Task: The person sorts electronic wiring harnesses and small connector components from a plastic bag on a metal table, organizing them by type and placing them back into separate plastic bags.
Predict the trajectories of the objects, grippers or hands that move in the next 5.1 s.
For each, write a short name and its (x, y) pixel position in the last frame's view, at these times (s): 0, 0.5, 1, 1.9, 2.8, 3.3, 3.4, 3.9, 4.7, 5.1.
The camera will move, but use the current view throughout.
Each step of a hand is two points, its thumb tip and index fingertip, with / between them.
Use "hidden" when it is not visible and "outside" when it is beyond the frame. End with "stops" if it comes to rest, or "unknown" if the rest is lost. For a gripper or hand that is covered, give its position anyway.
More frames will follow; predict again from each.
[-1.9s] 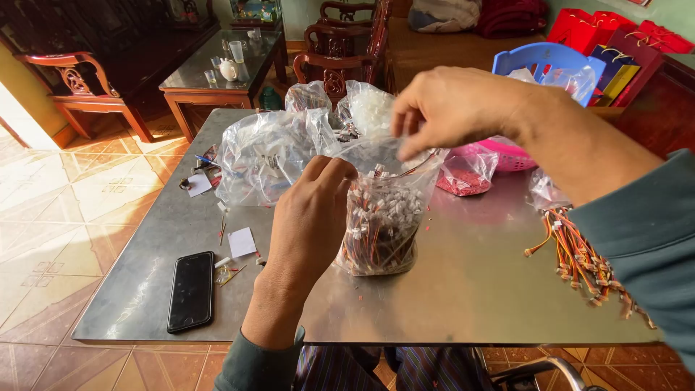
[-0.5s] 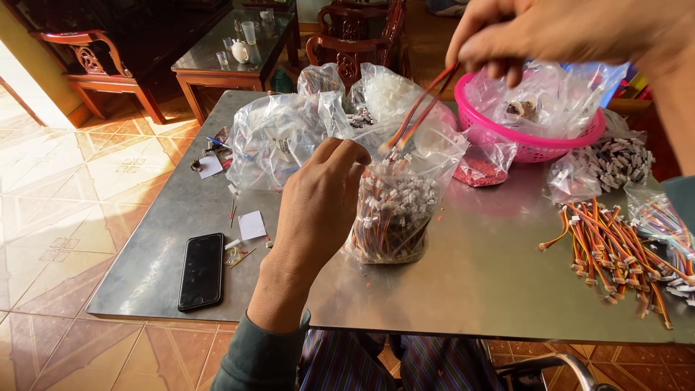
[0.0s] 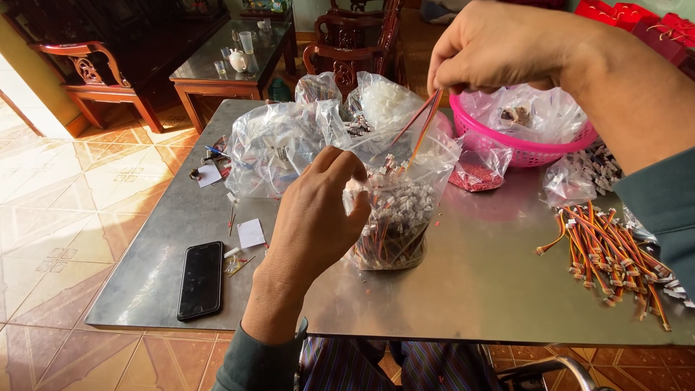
clear zip bag of orange wire harnesses: (393, 212) (395, 217) (394, 217) (394, 215) (387, 212) (398, 215) (384, 201) (328, 179) (386, 240) (389, 233)
bundle of orange wire harnesses with white connectors: (608, 253) (608, 253) (608, 253) (608, 253) (608, 253) (608, 253) (608, 253) (608, 253) outside outside
small bunch of red-orange wires: (419, 126) (396, 178) (392, 189) (393, 172) hidden hidden hidden hidden hidden hidden
left hand: (361, 196)/(359, 183) (360, 193)/(365, 181) (359, 190)/(365, 182) (355, 182)/(360, 179) (372, 205)/(355, 119) (401, 254)/(396, 213) (386, 231)/(386, 207) (312, 195)/(309, 206) (392, 244)/(375, 240) (504, 273)/(494, 241)
right hand: (446, 84)/(435, 100) (404, 169)/(409, 183) (391, 183)/(402, 188) (379, 145)/(383, 155) (385, 168)/(394, 175) (390, 187)/(385, 211) (441, 142)/(421, 145) (407, 213)/(403, 197) (560, 254)/(559, 236) (530, 256)/(523, 238)

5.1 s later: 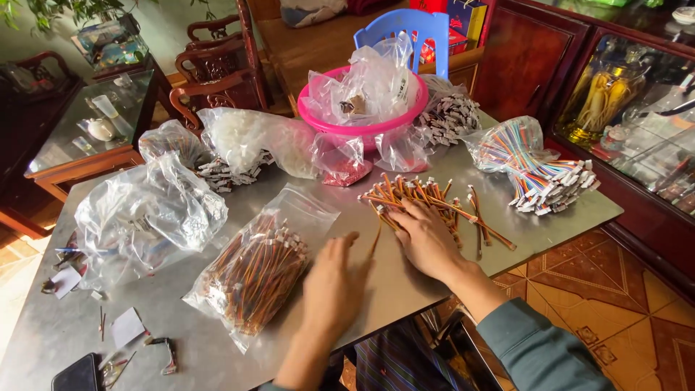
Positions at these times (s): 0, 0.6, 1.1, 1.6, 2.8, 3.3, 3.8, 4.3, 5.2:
bundle of orange wire harnesses with white connectors: (424, 206) (408, 218) (380, 226) (359, 212) (375, 208) (357, 229) (353, 233) (348, 195) (327, 244)
left hand: (372, 262)/(356, 235) (391, 219)/(360, 211) (409, 222)/(361, 209) (377, 220)/(366, 214) (388, 218)/(376, 209) (359, 237)/(352, 232) (370, 228)/(363, 238) (370, 196)/(364, 197) (368, 234)/(358, 232)
right hand: (399, 231)/(390, 217) (443, 205)/(453, 201) (408, 218)/(395, 215) (394, 224)/(377, 219) (402, 184)/(387, 196) (360, 222)/(360, 204) (387, 224)/(388, 218) (381, 208)/(376, 204) (321, 237)/(304, 207)

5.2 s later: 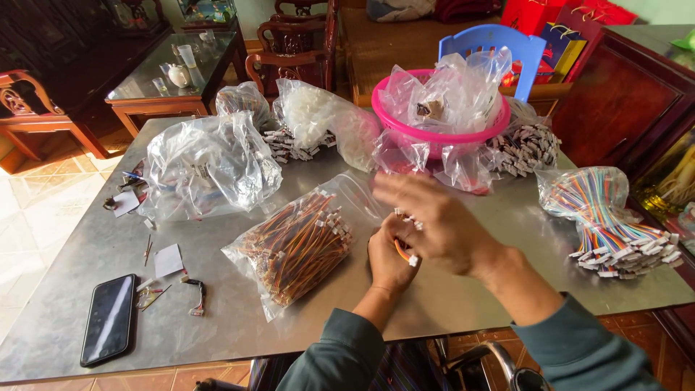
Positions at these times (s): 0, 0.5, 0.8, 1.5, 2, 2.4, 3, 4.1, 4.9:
bundle of orange wire harnesses with white connectors: (405, 237) (410, 224) (407, 225) (406, 235) (429, 224) (446, 220) (456, 222) (429, 219) (405, 232)
left hand: (416, 239)/(407, 235) (418, 243)/(409, 227) (420, 238)/(408, 229) (419, 236)/(411, 229) (429, 252)/(421, 233) (261, 328)/(236, 304) (181, 356)/(115, 344) (421, 266)/(405, 209) (426, 266)/(418, 266)
right hand: (385, 228)/(372, 194) (385, 250)/(394, 201) (388, 234)/(397, 234) (381, 261)/(373, 191) (384, 232)/(392, 222) (416, 205)/(421, 220) (431, 205)/(439, 223) (401, 213)/(411, 225) (391, 263)/(403, 177)

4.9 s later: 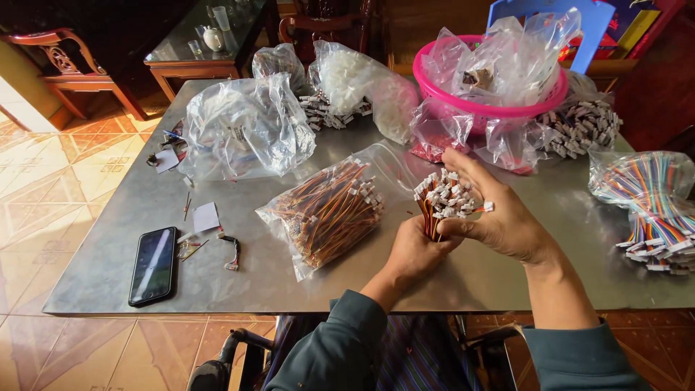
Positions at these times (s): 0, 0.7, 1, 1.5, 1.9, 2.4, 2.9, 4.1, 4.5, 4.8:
clear zip bag of orange wire harnesses: (331, 211) (331, 211) (331, 211) (331, 211) (331, 211) (331, 211) (331, 211) (331, 211) (331, 211) (359, 220)
bundle of orange wire harnesses with white connectors: (443, 204) (437, 200) (441, 196) (452, 201) (419, 193) (435, 201) (440, 208) (495, 278) (454, 230) (462, 232)
single orange wire harness: hidden hidden (453, 183) (476, 151) (503, 209) hidden hidden hidden hidden hidden
left hand: (461, 241)/(451, 241) (454, 230)/(452, 224) (466, 229)/(455, 226) (474, 232)/(456, 233) (447, 212)/(445, 215) (468, 226)/(454, 229) (463, 235)/(449, 234) (433, 299)/(424, 294) (382, 232)/(333, 180) (359, 261)/(359, 214)
right hand: (429, 232)/(447, 144) (429, 188)/(431, 186) (459, 172)/(463, 173) (512, 114)/(508, 122) (532, 159)/(524, 162) (499, 170)/(476, 164) (419, 215)/(419, 148) (449, 287)/(437, 263) (450, 251)/(453, 247) (423, 219)/(433, 233)

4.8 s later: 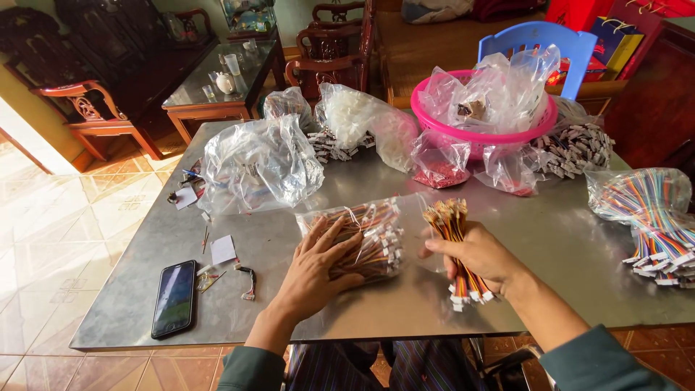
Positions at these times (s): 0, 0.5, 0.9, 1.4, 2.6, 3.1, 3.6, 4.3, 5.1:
clear zip bag of orange wire harnesses: (361, 241) (357, 251) (360, 239) (360, 235) (345, 243) (348, 242) (352, 242) (351, 244) (362, 246)
bundle of orange wire harnesses with white connectors: (457, 250) (448, 247) (463, 264) (454, 243) (420, 242) (411, 240) (409, 242) (406, 243) (438, 236)
left hand: (362, 281)/(360, 236) (344, 235)/(326, 224) (326, 223)/(314, 203) (350, 264)/(313, 203) (354, 267)/(324, 212) (353, 265)/(321, 210) (356, 270)/(320, 211) (354, 266)/(319, 210) (346, 254)/(325, 215)
right hand: (420, 239)/(431, 251) (412, 238)/(418, 246) (428, 263)/(414, 252) (417, 235)/(418, 225) (390, 241)/(395, 248) (386, 246)/(386, 237) (390, 252)/(390, 237) (390, 251)/(391, 242) (411, 228)/(408, 233)

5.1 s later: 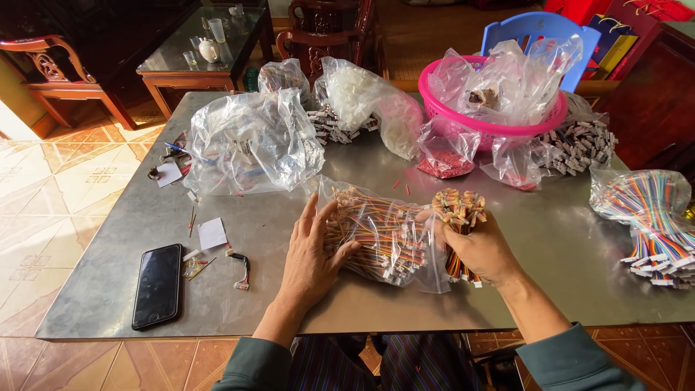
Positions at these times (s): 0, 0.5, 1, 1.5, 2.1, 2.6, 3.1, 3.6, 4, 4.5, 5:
clear zip bag of orange wire harnesses: (380, 238) (381, 239) (375, 237) (374, 234) (387, 235) (370, 233) (360, 230) (372, 240) (379, 244) stops
bundle of orange wire harnesses with white connectors: (460, 230) (452, 243) (429, 224) (516, 213) (493, 261) (475, 257) (443, 245) (411, 238) (412, 237) (402, 240) (396, 245)
left hand: (360, 245)/(337, 202) (346, 232)/(329, 200) (316, 220)/(322, 202) (327, 225)/(303, 204) (375, 253)/(356, 229) (425, 262)/(425, 233) (424, 237)/(414, 237) (447, 265)/(456, 262) (448, 273)/(477, 246) (439, 276)/(465, 250) (471, 301)/(472, 269)
right hand: (432, 220)/(427, 225) (429, 245)/(435, 256) (414, 232)/(416, 226) (482, 197)/(480, 209) (476, 261)/(480, 269) (455, 269)/(471, 247) (442, 255)/(433, 242) (436, 263)/(437, 271) (434, 263)/(429, 263) (447, 272)/(435, 268) (436, 269)/(422, 216)

